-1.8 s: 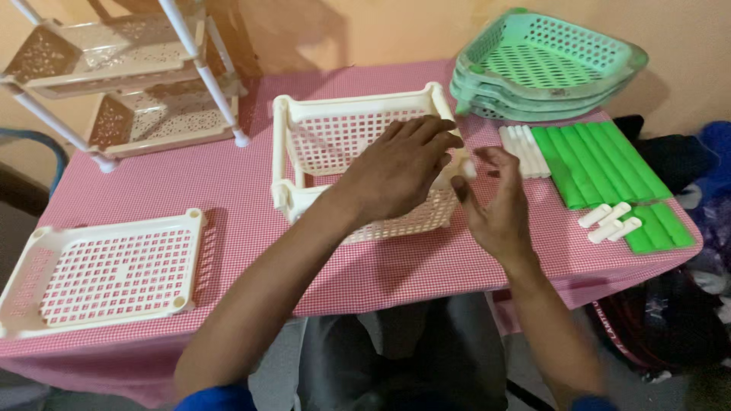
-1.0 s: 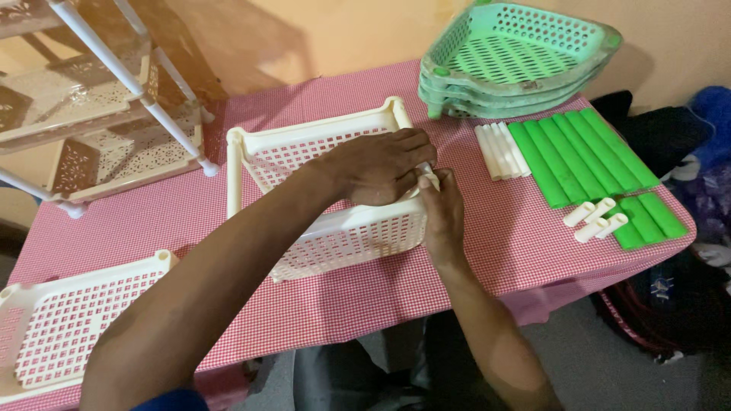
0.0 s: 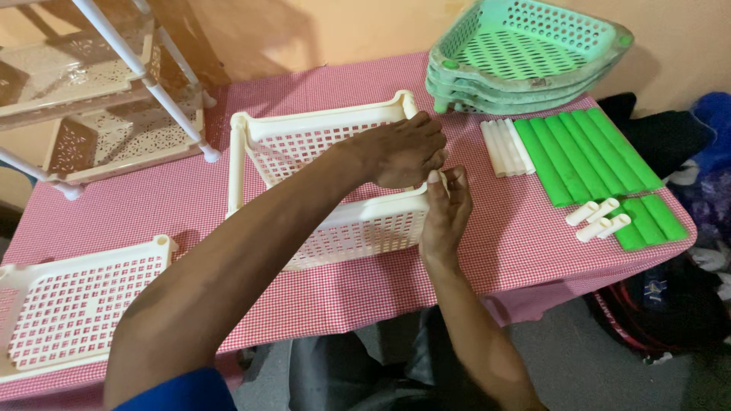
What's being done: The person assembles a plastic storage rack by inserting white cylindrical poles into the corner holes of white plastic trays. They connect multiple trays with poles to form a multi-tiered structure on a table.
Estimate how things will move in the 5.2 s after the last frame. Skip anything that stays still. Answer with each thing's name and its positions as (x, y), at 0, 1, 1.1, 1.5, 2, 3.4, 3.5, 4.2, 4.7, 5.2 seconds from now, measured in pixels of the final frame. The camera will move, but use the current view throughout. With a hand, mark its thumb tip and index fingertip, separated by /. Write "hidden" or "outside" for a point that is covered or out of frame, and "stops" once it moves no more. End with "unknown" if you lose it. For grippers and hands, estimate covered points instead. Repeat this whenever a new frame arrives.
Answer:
white perforated plastic tray: (356, 228) (344, 231) (347, 230) (341, 223) (330, 228) (363, 187) (359, 187) (352, 199) (356, 199) (368, 206)
white perforated tray with two poles: (320, 143) (320, 143) (320, 143) (320, 143) (309, 147) (326, 68) (324, 70) (320, 83) (318, 85) (307, 98)
left hand: (443, 160)/(430, 157) (446, 147)/(438, 118) (447, 148)/(435, 104) (204, 256)/(186, 236) (272, 259)/(241, 233) (247, 143)/(285, 142) (246, 137)/(294, 120) (243, 126)/(288, 119) (248, 119)/(297, 116) (260, 122)/(296, 131)
right hand: (434, 174)/(436, 186) (428, 180)/(423, 185) (429, 185)/(423, 184) (424, 213)/(434, 178) (390, 233)/(413, 191) (384, 186)/(417, 143) (384, 185)/(418, 142) (379, 194)/(412, 153) (375, 196)/(412, 156) (389, 214)/(427, 159)

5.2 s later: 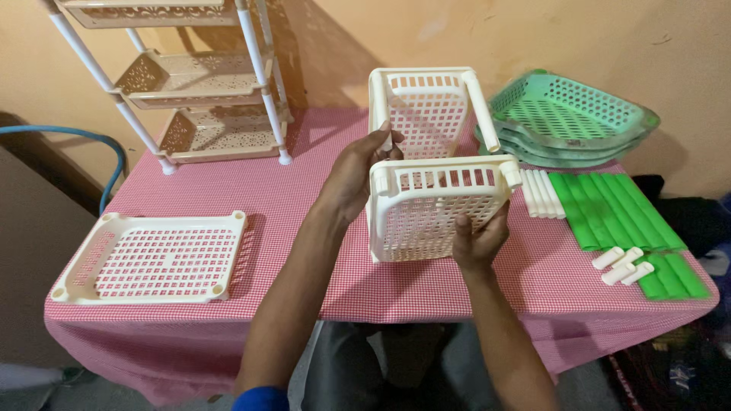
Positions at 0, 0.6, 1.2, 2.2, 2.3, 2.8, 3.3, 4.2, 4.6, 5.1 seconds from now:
white perforated plastic tray: (440, 211) (459, 209) (459, 215) (401, 216) (400, 221) (398, 240) stops
white perforated tray with two poles: (425, 116) (415, 101) (409, 114) stops
white cylindrical pole: hidden (387, 203) (380, 206) (303, 218) (308, 225) (323, 249) (327, 251) (319, 253) stops
left hand: (383, 129)/(404, 141) (379, 80)/(394, 94) (352, 166)/(351, 177) (326, 245)/(318, 234) (329, 249)/(321, 238) (335, 263)/(325, 248) (338, 267)/(331, 254) (334, 271)/(326, 258) (334, 264)/(326, 251) (336, 262)/(325, 251)
right hand: (462, 216)/(491, 182) (479, 218)/(505, 186) (481, 226)/(498, 198) (507, 242)/(492, 204) (491, 252)/(485, 217) (464, 284)/(475, 248) (461, 279)/(478, 241) stops

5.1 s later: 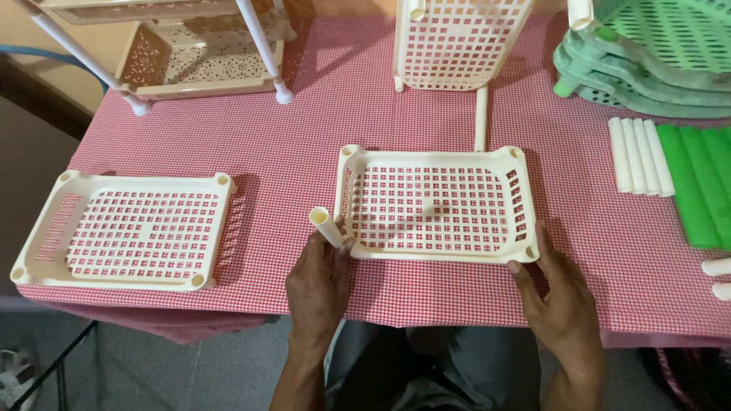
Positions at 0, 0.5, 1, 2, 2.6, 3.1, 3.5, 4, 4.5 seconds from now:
white cylindrical pole: (328, 227) (326, 228) (330, 228) (362, 230) (501, 243) (508, 232) (509, 232) (501, 230) (477, 233)
left hand: (348, 243)/(335, 228) (351, 242)/(333, 235) (344, 250)/(340, 232) (377, 242)/(356, 232) (463, 258)/(461, 231) (460, 254)/(457, 225) (461, 263)/(461, 237) (456, 246)/(453, 220) (482, 268)/(502, 210)
right hand: (509, 269)/(539, 218) (510, 268)/(539, 219) (511, 270)/(540, 219) (508, 270)/(543, 218) (554, 257)/(560, 228) (563, 246)/(567, 219) (558, 232)/(561, 206) (557, 247)/(561, 222) (504, 250)/(498, 216)

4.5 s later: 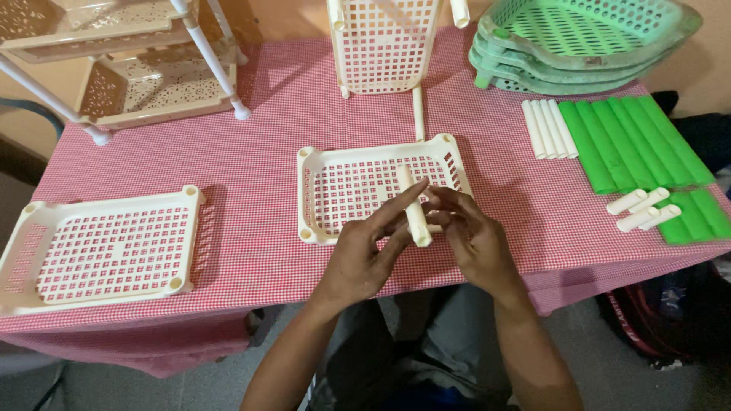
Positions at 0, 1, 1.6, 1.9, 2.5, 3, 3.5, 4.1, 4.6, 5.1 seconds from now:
white cylindrical pole: (413, 207) (409, 198) (412, 203) (414, 204) (427, 206) (403, 207) (437, 213) (419, 242) (489, 209) (593, 185)
left hand: (416, 233)/(423, 180) (362, 206)/(353, 188) (361, 223)/(358, 214) (362, 232)/(362, 222) (399, 262)/(382, 240) (416, 265)/(396, 225) (400, 253)/(391, 229) (394, 228)/(380, 190) (492, 215)/(474, 167) (610, 236)/(585, 171)
right hand: (442, 222)/(433, 192) (451, 216)/(450, 200) (456, 206)/(457, 186) (460, 200)/(463, 176) (449, 198)/(456, 157) (419, 227)/(417, 188) (429, 230)/(417, 205) (428, 245)/(413, 231) (496, 213)/(494, 182) (594, 192)/(601, 163)

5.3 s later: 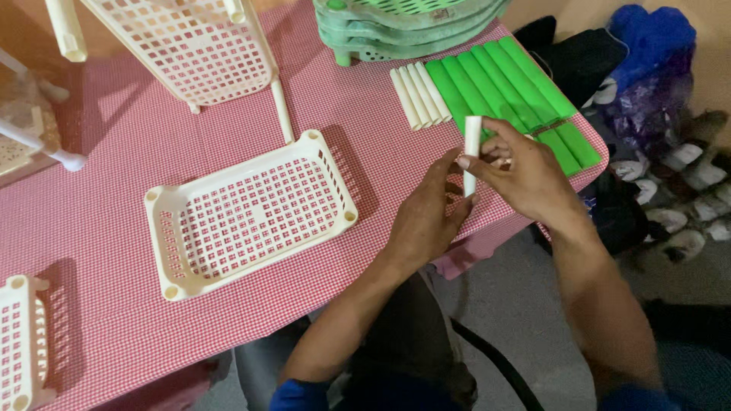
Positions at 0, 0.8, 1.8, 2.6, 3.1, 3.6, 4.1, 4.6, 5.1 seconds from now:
white perforated plastic tray: (255, 215) (255, 215) (255, 215) (255, 215) (255, 215) (255, 215) (255, 215) (255, 215) (268, 223)
left hand: (478, 201)/(456, 149) (467, 185)/(453, 151) (474, 196)/(467, 160) (477, 198)/(466, 162) (476, 200)/(462, 164) (468, 202)/(460, 164) (380, 226)/(355, 182) (216, 290)/(169, 262) (231, 281)/(174, 260)
right hand: (462, 164)/(472, 122) (475, 186)/(492, 174) (484, 202)/(486, 181) (489, 198)/(489, 186) (488, 199)/(491, 186) (477, 204)/(485, 186) (393, 217)/(400, 177) (274, 262)/(272, 217) (319, 243)/(337, 196)

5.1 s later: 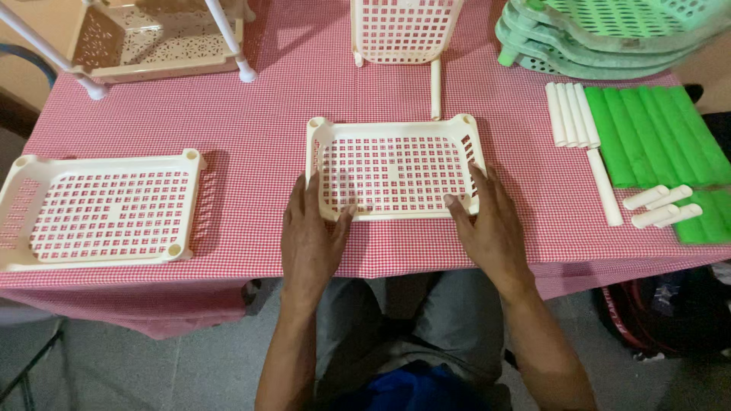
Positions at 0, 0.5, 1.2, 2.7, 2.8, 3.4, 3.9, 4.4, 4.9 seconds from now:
white perforated plastic tray: (394, 170) (403, 162) (441, 165) (425, 162) (430, 154) (420, 155) (411, 144) (420, 147) (409, 143)
left hand: (354, 209)/(313, 174) (362, 227)/(297, 163) (386, 198)/(295, 137) (351, 175)/(274, 138) (340, 170)/(270, 137) (381, 253)/(311, 140) (362, 210)/(293, 137) (353, 198)/(304, 144) (307, 179)/(294, 145)
right hand: (445, 200)/(474, 163) (458, 220)/(508, 153) (527, 189)/(589, 129) (480, 180)/(551, 123) (491, 174)/(550, 122) (525, 156)/(534, 121) (486, 200)/(523, 126) (512, 184)/(534, 130) (537, 192)/(532, 130)

